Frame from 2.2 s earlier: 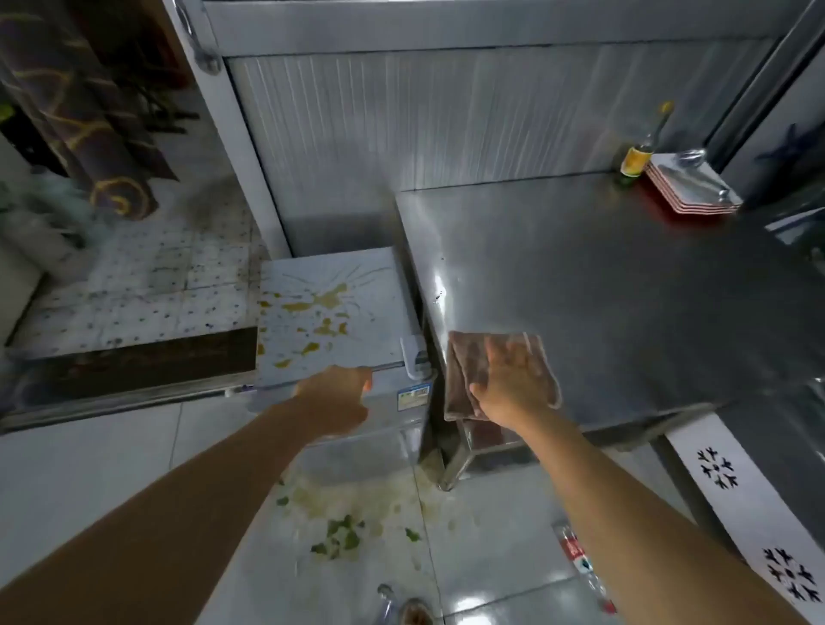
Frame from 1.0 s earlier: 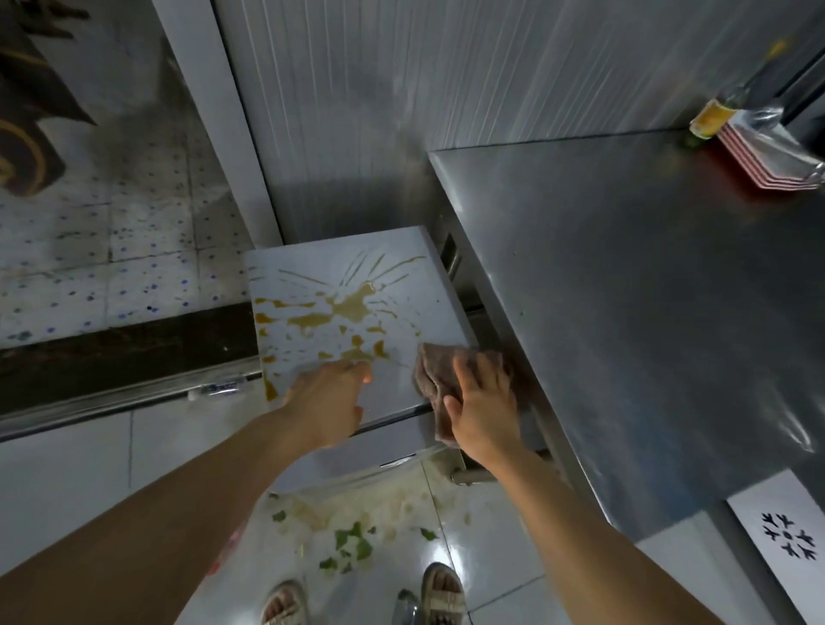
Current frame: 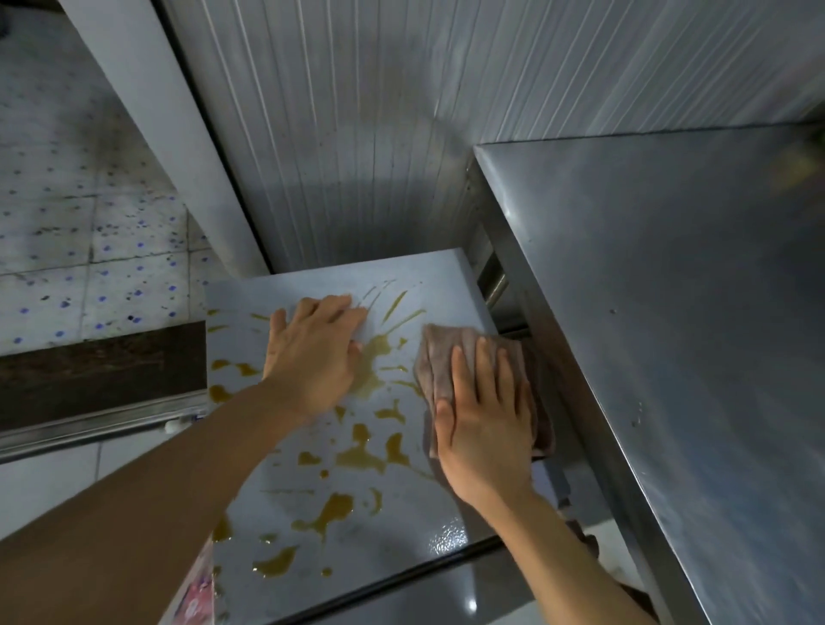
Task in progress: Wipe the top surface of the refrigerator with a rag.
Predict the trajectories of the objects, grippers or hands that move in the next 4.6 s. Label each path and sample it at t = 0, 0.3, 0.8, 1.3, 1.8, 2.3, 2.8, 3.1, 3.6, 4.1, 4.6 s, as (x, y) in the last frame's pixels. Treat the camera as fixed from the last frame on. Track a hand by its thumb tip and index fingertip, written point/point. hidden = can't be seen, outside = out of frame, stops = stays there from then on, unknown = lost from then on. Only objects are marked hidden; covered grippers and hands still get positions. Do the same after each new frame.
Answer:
brown rag: (480, 389) (437, 269) (371, 401) (313, 314) (262, 305) (421, 345) (464, 421) (360, 533) (332, 507) (270, 463) (418, 552)
left hand: (358, 332)/(365, 301) (303, 321)/(306, 292) (254, 358)/(269, 318) (232, 364)/(247, 326) (170, 373)/(176, 332) (199, 419)/(214, 364) (241, 454)/(267, 398) (221, 513)/(252, 452) (160, 527)/(179, 453) (115, 541)/(136, 465) (209, 571)/(238, 493)
right hand: (444, 397)/(459, 351) (413, 278)/(417, 241) (341, 412)/(334, 381) (267, 322)/(267, 280) (203, 316)/(211, 274) (385, 343)/(399, 294) (429, 417)/(445, 364) (310, 568)/(313, 491) (266, 529)/(291, 456) (203, 511)/(196, 438) (373, 565)/(391, 479)

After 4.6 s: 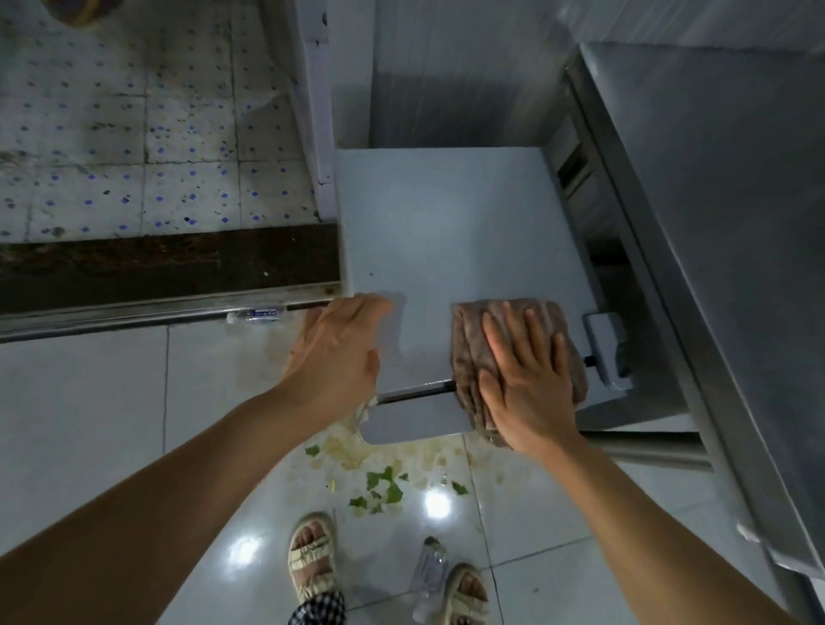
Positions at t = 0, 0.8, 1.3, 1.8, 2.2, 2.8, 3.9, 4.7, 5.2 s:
brown rag: (516, 361) (601, 395) (445, 403) (569, 384) (511, 372) (515, 380) (507, 285) (665, 276) (587, 307)
left hand: (369, 348)/(388, 298) (407, 413)/(427, 369) (355, 423)/(364, 362) (384, 417)/(410, 355) (394, 395)/(410, 336) (440, 416)/(449, 357) (504, 128)/(468, 154) (601, 257)/(632, 241) (480, 291)/(506, 251)
right hand: (481, 366)/(493, 312) (590, 394)/(596, 349) (412, 421)/(416, 368) (551, 418)/(566, 351) (474, 381)/(472, 321) (524, 368)/(515, 327) (597, 302)/(573, 199) (719, 334)/(740, 312) (569, 354)/(570, 294)

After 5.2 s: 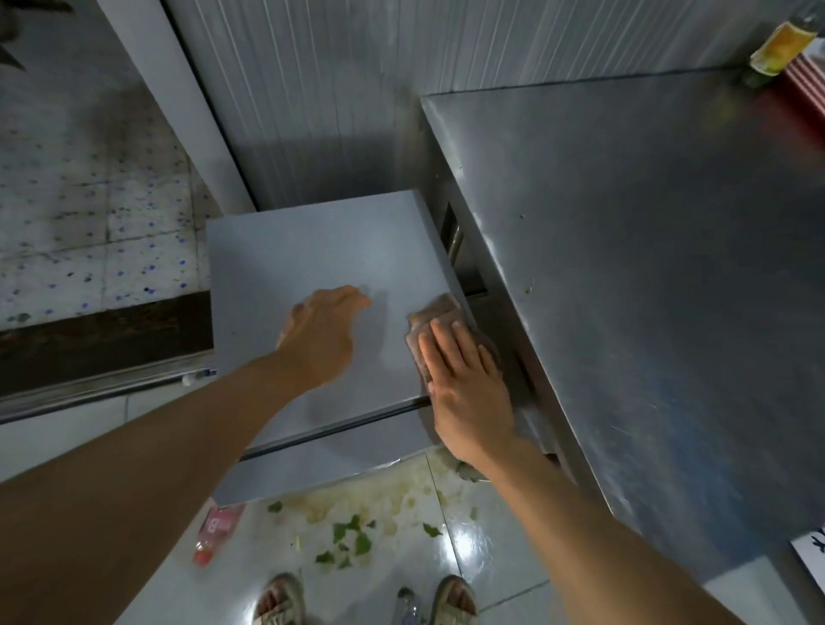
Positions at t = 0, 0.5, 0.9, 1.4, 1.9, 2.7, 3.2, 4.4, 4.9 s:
brown rag: (445, 338) (431, 278) (454, 313) (406, 218) (271, 235) (227, 251) (294, 265) (427, 303) (359, 308)
left hand: (340, 335)/(365, 293) (337, 300)/(352, 267) (315, 270)/(317, 238) (321, 264)/(317, 233) (252, 319)/(247, 278) (178, 346)/(177, 311) (215, 343)/(221, 295) (253, 394)/(255, 350) (214, 403)/(204, 346)
right hand: (436, 386)/(425, 327) (420, 288)/(423, 233) (432, 347)/(453, 299) (393, 212)/(388, 181) (240, 237)/(230, 212) (202, 267)/(204, 267) (284, 276)/(278, 251) (404, 305)/(428, 268) (333, 312)/(340, 272)

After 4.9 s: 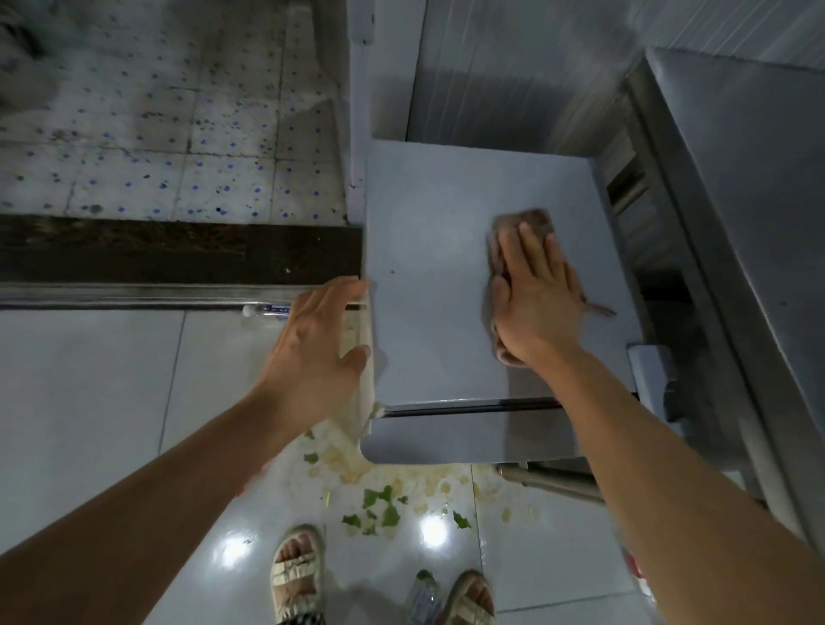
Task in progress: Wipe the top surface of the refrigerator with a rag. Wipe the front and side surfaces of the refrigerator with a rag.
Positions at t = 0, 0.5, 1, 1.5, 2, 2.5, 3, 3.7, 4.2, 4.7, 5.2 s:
brown rag: (526, 277) (392, 266) (461, 352) (604, 338) (635, 387) (617, 415) (591, 447) (372, 430) (378, 433) (532, 451) (593, 452)
left hand: (359, 345)/(362, 278) (302, 338)/(308, 268) (344, 367)/(360, 292) (442, 424)/(461, 377) (447, 419)/(458, 380) (405, 452)/(394, 394) (380, 463)/(352, 406) (339, 464)/(306, 453) (340, 489)/(322, 480) (422, 485)/(435, 458) (491, 464)/(507, 447)
right hand: (498, 274)/(510, 231) (364, 283)/(358, 251) (439, 372)/(442, 319) (576, 338)/(610, 300) (605, 395)/(622, 346) (571, 431)/(584, 379) (579, 462)/(585, 399) (371, 445)/(352, 420) (399, 451)/(356, 448) (503, 449)/(521, 457) (548, 442)/(598, 450)

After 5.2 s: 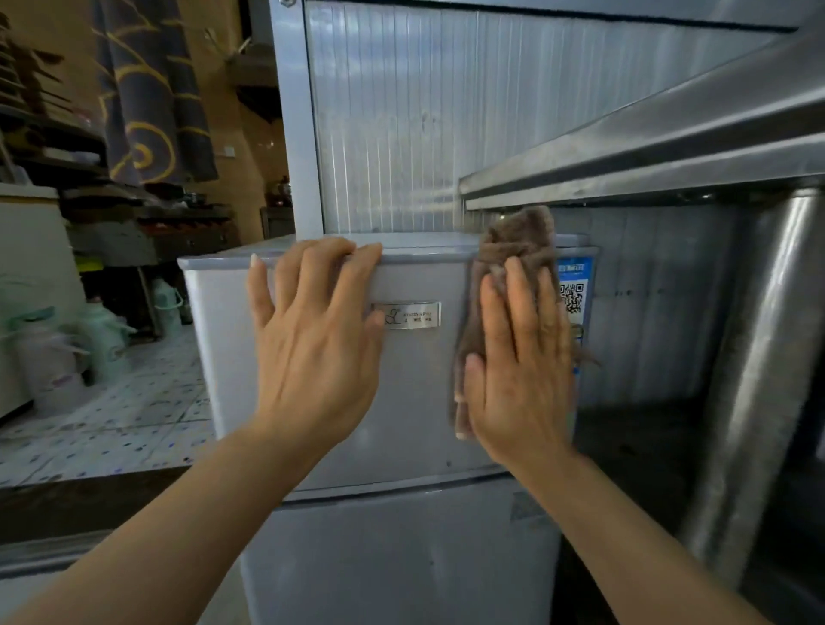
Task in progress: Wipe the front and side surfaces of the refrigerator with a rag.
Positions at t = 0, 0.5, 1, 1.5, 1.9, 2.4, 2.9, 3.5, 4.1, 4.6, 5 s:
brown rag: (513, 303) (560, 455) (574, 370) (530, 400) (453, 417) (459, 435) (570, 403) (593, 441) (552, 481) (461, 473) (544, 465)
left hand: (372, 315)/(367, 251) (367, 344)/(356, 259) (310, 439)/(304, 353) (301, 448)/(305, 366) (291, 475)/(303, 383) (279, 488)/(300, 403) (345, 486)/(366, 396) (388, 489)/(416, 406) (350, 526)/(382, 441) (284, 544)/(311, 447) (263, 541)/(261, 461)
right hand: (473, 344)/(499, 272) (535, 462)/(574, 409) (519, 385)/(556, 325) (515, 434)/(491, 380) (435, 464)/(406, 405) (430, 474)/(410, 408) (553, 441)/(555, 364) (584, 471)/(584, 388) (554, 514)/(540, 447) (448, 511)/(429, 460) (508, 486)/(546, 433)

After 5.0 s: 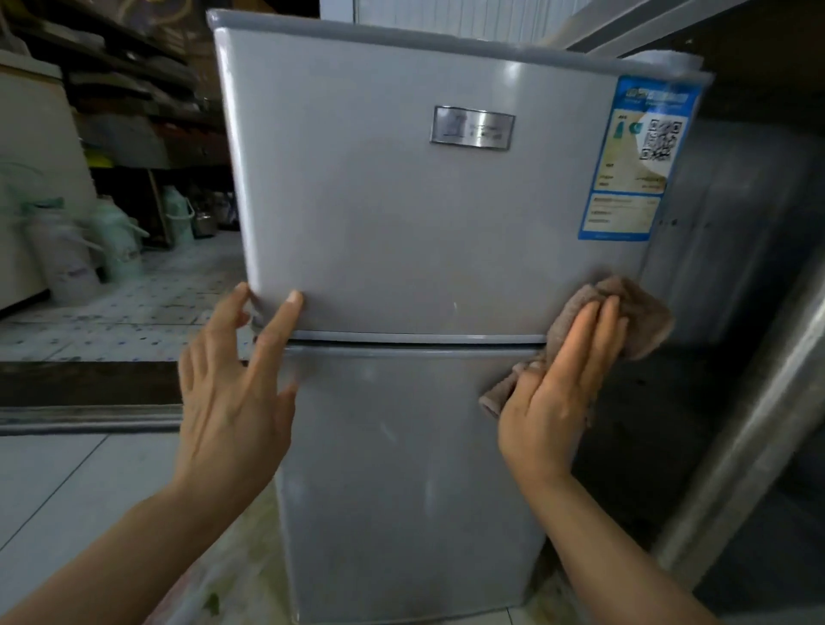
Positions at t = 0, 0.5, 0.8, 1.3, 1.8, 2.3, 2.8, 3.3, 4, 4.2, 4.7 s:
brown rag: (586, 338) (356, 328) (453, 303) (297, 349) (596, 375) (549, 475) (460, 459) (418, 391) (332, 459) (328, 474) (297, 457)
left hand: (285, 384)/(288, 297) (286, 388)/(253, 293) (272, 377)/(251, 294) (222, 417)/(186, 331) (304, 401)/(257, 345) (290, 433)/(262, 389) (293, 443)/(273, 424) (278, 491)/(276, 430) (270, 515)/(264, 451) (240, 527)/(223, 459) (217, 554)/(192, 488)
right hand: (543, 359)/(595, 305) (348, 368)/(321, 307) (417, 343)/(420, 275) (311, 391)/(252, 357) (573, 381)/(618, 323) (521, 469)/(593, 430) (428, 509)/(409, 464) (399, 433)/(370, 392) (338, 486)/(286, 464) (348, 492)/(279, 481) (274, 479)/(271, 464)

